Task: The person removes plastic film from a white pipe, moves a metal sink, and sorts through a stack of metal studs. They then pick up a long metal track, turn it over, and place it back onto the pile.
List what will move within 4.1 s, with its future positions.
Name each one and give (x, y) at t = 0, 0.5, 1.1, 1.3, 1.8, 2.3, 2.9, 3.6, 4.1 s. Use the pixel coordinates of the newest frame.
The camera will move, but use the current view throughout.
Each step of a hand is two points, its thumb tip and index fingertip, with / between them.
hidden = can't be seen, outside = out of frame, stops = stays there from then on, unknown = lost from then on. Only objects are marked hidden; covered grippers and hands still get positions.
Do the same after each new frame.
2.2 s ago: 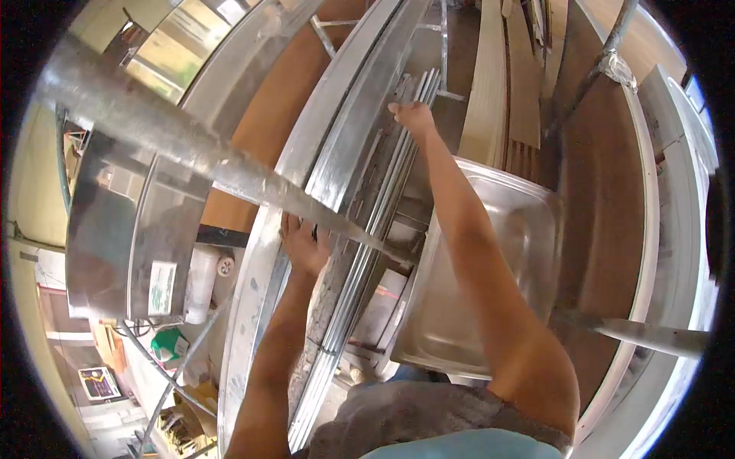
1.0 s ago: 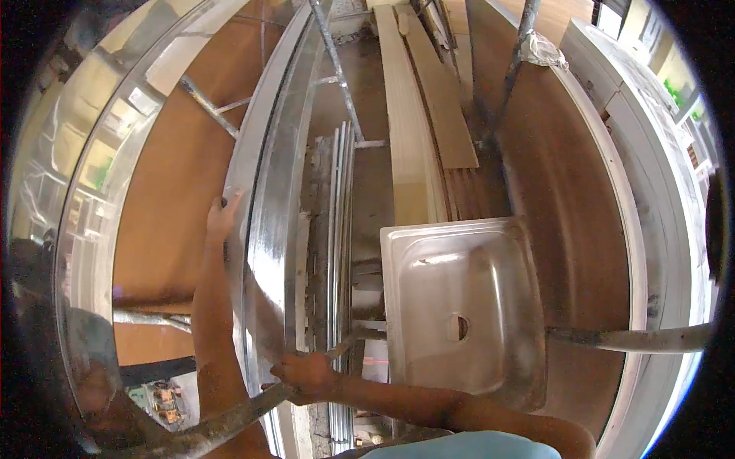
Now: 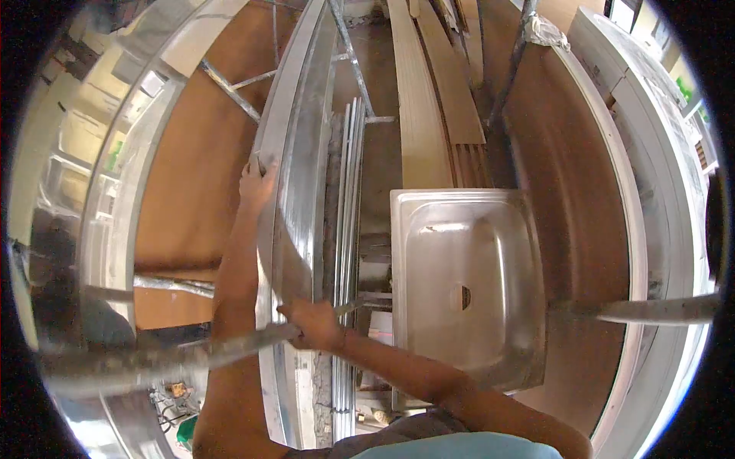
wide galvanized rectangular metal tube: (305, 161) (255, 324) stops
left hand: (274, 168)/(255, 162) outside outside outside outside outside outside outside (235, 451)/(211, 434)
right hand: (282, 334)/(279, 311) (283, 359)/(291, 339) (240, 405)/(249, 389) (245, 394)/(248, 384) (236, 380)/(237, 358) (268, 424)/(257, 415) outside unknown

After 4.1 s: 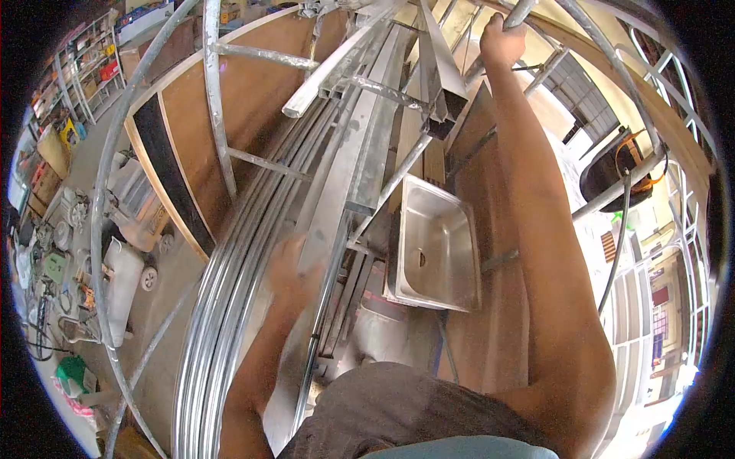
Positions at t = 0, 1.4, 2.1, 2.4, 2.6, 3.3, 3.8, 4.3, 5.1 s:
large shiny rectangular steel tube: (442, 80) (441, 52) (437, 68) (439, 81) stops
shiny steel tube with red-marked end: hidden hidden (414, 65) (411, 61) (409, 65) (389, 76) (384, 100) (381, 106) (414, 52)
left hand: (320, 261)/(301, 238) (452, 79)/(434, 55) (435, 106)/(396, 87) (421, 105)/(389, 92) (397, 84)/(374, 73) (413, 69)/(408, 56) (412, 88)/(395, 78) (413, 86)/(391, 78) (421, 61)/(411, 62)

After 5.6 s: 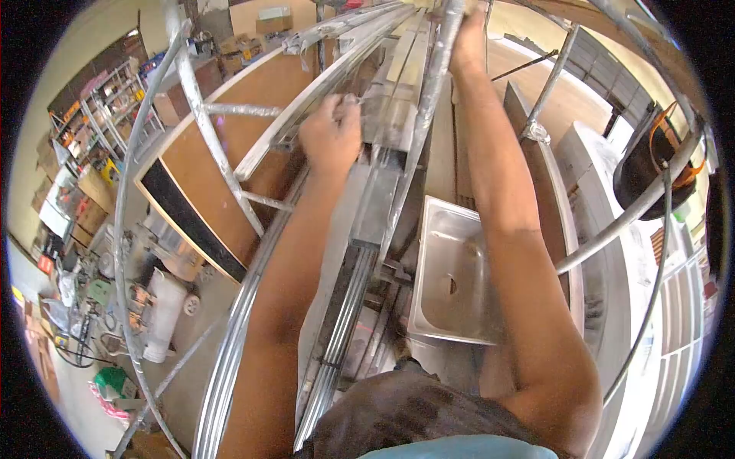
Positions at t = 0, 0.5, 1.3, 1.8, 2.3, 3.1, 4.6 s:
shiny steel tube with red-marked end: (379, 90) (345, 118) (337, 138) (354, 114) (369, 108) stops
long thin white metal bar: (304, 98) (304, 98) (304, 98) (304, 98) (304, 98) (294, 93) (289, 100)
left hand: (357, 99)/(349, 101) (404, 146)/(380, 106) (416, 132)/(394, 114) (404, 130)/(398, 111) (225, 132)/(229, 130) (212, 134)/(220, 131) (282, 145)/(278, 140)
right hand: (469, 5)/(432, 11) (367, 68)/(372, 67) (372, 63)/(373, 62) (387, 60)/(380, 56) outside/(437, 12) (428, 2)/(452, 13) (439, 5)/(455, 12)

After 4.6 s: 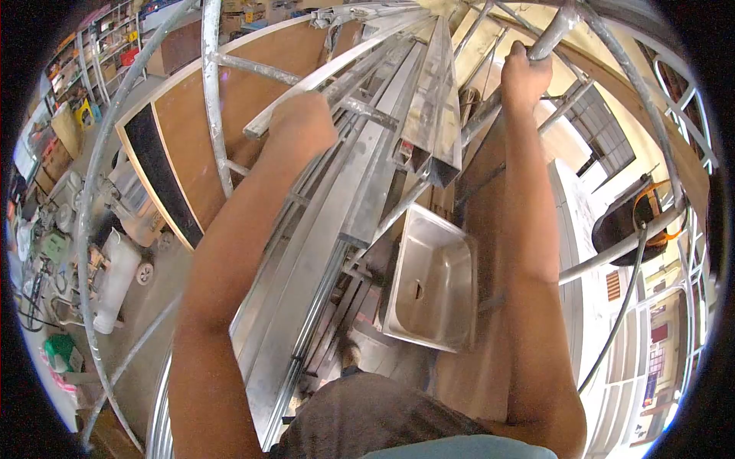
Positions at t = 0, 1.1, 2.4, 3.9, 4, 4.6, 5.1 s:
narrow rectangular steel tube: (358, 78) (383, 92) (395, 98) (398, 103) stops
long thin white metal bar: (327, 71) (327, 71) (327, 71) (390, 69) (382, 78) (387, 78) (388, 78)
left hand: (318, 124)/(311, 117) (355, 114)/(360, 115) (391, 113)/(379, 140) (353, 108)/(359, 94) (347, 120)/(352, 105) (356, 141)/(364, 130) (358, 140)/(363, 128)

